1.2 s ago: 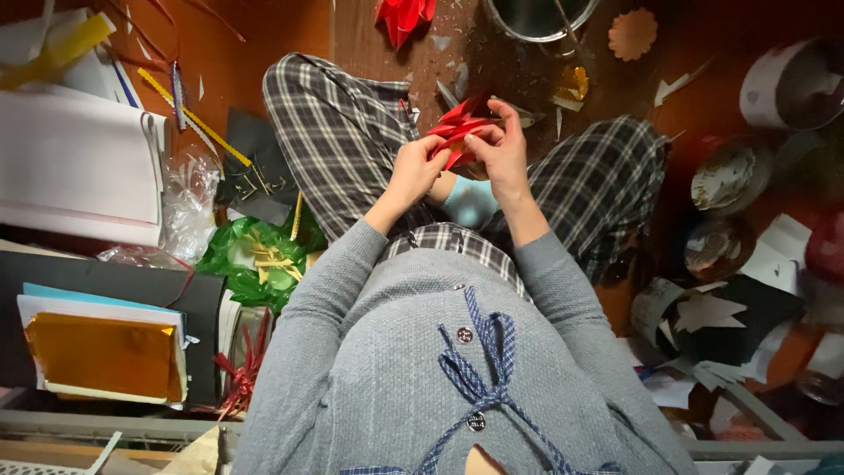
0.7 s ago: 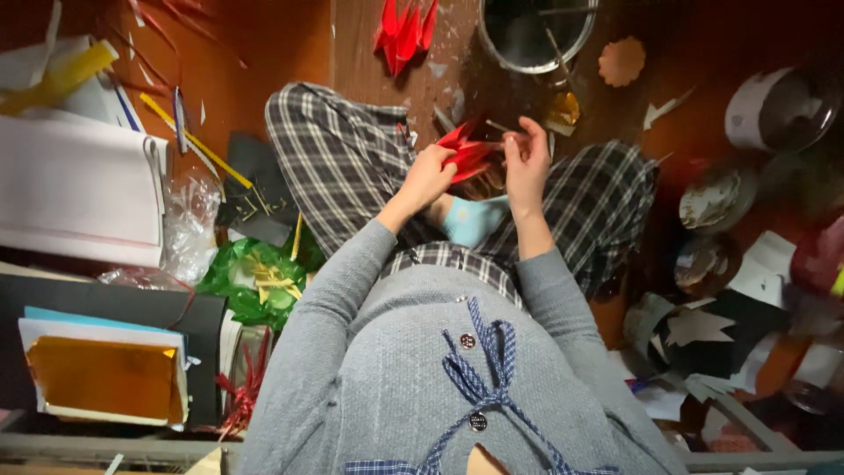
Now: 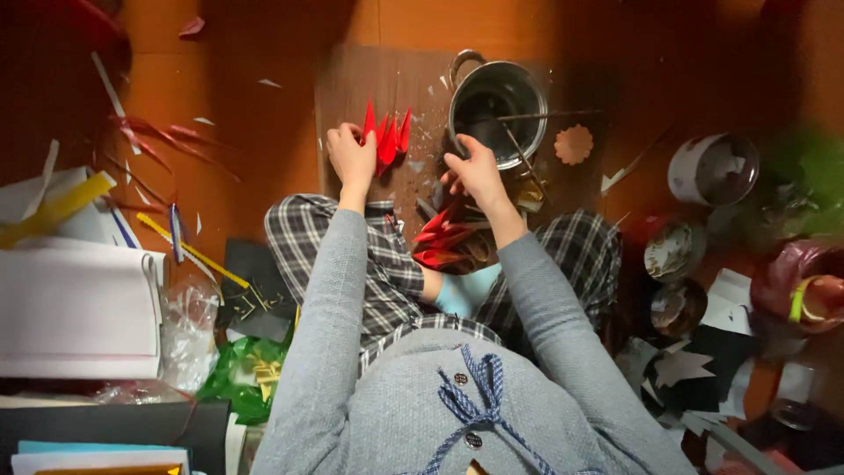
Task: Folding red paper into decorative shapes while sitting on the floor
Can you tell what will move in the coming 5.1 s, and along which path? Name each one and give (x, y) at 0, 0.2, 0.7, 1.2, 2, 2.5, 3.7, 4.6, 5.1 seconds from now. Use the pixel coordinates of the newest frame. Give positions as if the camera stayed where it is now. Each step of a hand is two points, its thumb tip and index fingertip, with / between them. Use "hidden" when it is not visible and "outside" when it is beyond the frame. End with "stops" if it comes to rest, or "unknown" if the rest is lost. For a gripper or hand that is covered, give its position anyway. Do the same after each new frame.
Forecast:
folded red paper petal: (369, 129) (352, 120) (411, 207) (426, 303) (389, 261) (388, 251) (440, 242) (439, 239) (433, 248)
left hand: (371, 134)/(356, 132) (348, 131)/(343, 129) (404, 211)/(404, 205) (423, 306)/(428, 309) (395, 275)/(402, 266) (395, 261)/(400, 253) (440, 253)/(442, 246) (434, 251)/(438, 243) (368, 171)/(361, 149)
right hand: (447, 155)/(457, 136) (447, 167)/(462, 140) (437, 234)/(428, 218) (447, 320)/(449, 320) (537, 190)/(537, 193) (538, 198)/(541, 195) (454, 256)/(469, 227) (460, 235)/(476, 204) (465, 192)/(471, 160)

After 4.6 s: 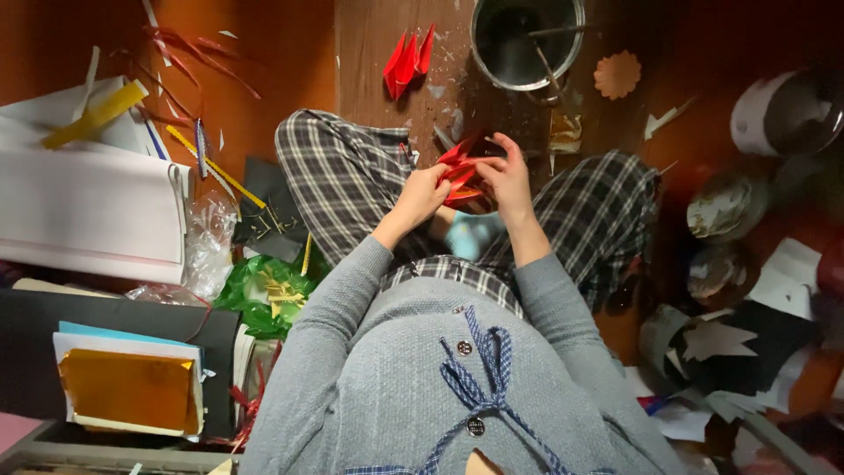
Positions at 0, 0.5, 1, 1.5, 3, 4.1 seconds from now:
folded red paper petal: (394, 65) (393, 67) (372, 67) (397, 102) (386, 157) (439, 163)
left hand: (449, 180)/(455, 173) (390, 94)/(383, 69) (406, 92)/(389, 82) (400, 124)/(390, 97) (378, 163)/(382, 151) (435, 168)/(440, 161)
right hand: (478, 165)/(499, 133) (484, 110)/(494, 73) (469, 94)/(483, 67) (465, 133)/(470, 100) (565, 139)/(573, 135) (587, 152)/(618, 119)

